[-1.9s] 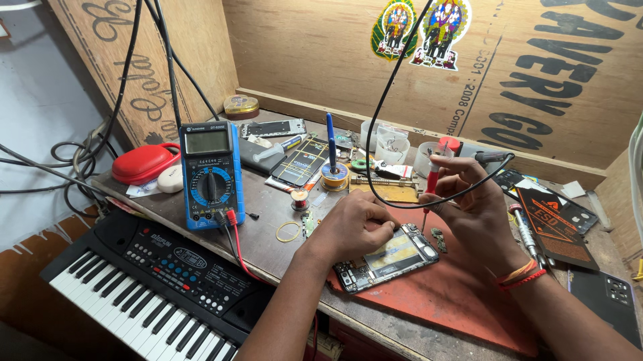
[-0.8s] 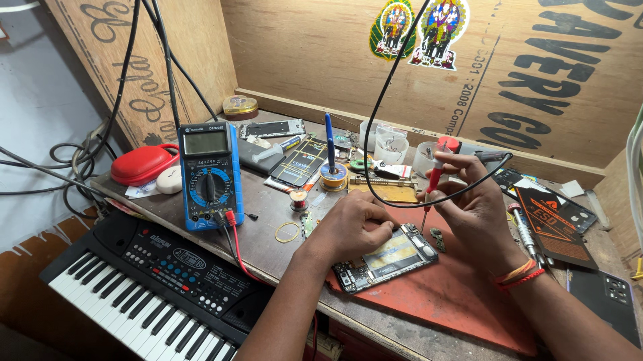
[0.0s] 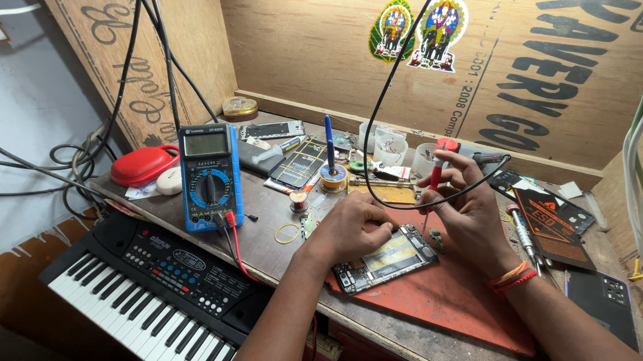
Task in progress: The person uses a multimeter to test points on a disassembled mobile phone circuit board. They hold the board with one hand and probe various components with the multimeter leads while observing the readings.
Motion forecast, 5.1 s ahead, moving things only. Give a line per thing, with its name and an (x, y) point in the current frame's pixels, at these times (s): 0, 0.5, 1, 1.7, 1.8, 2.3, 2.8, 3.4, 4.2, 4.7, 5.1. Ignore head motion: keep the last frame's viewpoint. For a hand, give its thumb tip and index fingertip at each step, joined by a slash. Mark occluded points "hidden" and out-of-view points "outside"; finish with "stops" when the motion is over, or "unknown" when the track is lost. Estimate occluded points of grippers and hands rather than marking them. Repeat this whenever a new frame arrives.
red precision screwdriver: (433, 186) (432, 211) (432, 223) (439, 206) (440, 208) (439, 209) (447, 184) (441, 203) stops
right hand: (428, 193)/(435, 155) (424, 230)/(410, 200) (419, 234)/(405, 210) (436, 215)/(420, 191) (441, 215)/(419, 192) (433, 215)/(419, 192) (438, 191)/(441, 168) (439, 188)/(450, 170) (437, 190)/(454, 171) (447, 197)/(457, 176) (449, 194)/(456, 179)

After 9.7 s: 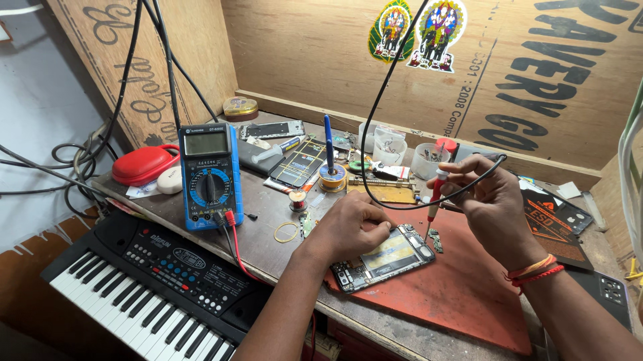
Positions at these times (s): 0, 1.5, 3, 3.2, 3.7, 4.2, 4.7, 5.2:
red precision screwdriver: (435, 199) (435, 199) (446, 195) (446, 213) (451, 214) (442, 220) (455, 202) (451, 206)
right hand: (455, 197)/(447, 174) (439, 192)/(439, 171) (449, 183)/(437, 170) (422, 227)/(419, 213) (425, 239)/(425, 223) (420, 237)/(422, 215) (433, 212)/(445, 187) (426, 213)/(435, 190)

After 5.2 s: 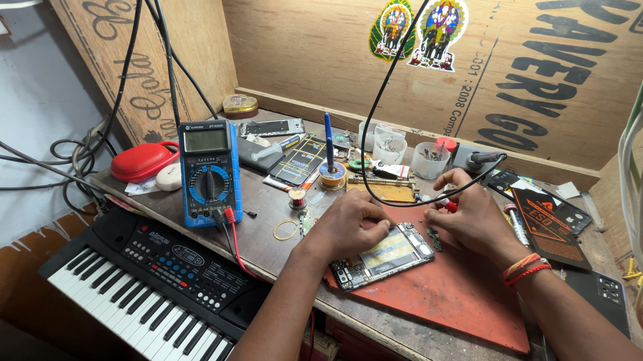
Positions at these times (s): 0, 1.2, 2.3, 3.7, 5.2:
red precision screwdriver: (450, 206) (453, 192) (435, 205) (439, 219) (443, 215)
right hand: (425, 212)/(435, 190) (443, 177)/(465, 161) (432, 194)/(440, 175) (451, 214)/(450, 200) (451, 206)/(456, 195)

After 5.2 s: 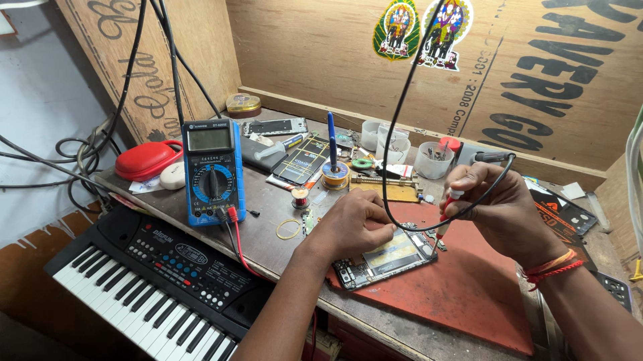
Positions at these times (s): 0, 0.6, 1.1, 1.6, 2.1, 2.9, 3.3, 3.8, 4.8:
red precision screwdriver: (446, 215) (443, 212) (442, 211) (439, 210) (438, 208) (434, 204) (437, 204) (440, 194) (434, 194)
right hand: (454, 206)/(460, 195) (456, 207)/(454, 190) (451, 211)/(452, 187) (450, 213)/(448, 186) (444, 213)/(440, 183) (436, 217)/(430, 180) (438, 214)/(434, 177) (446, 201)/(448, 162) (438, 200)/(443, 167)

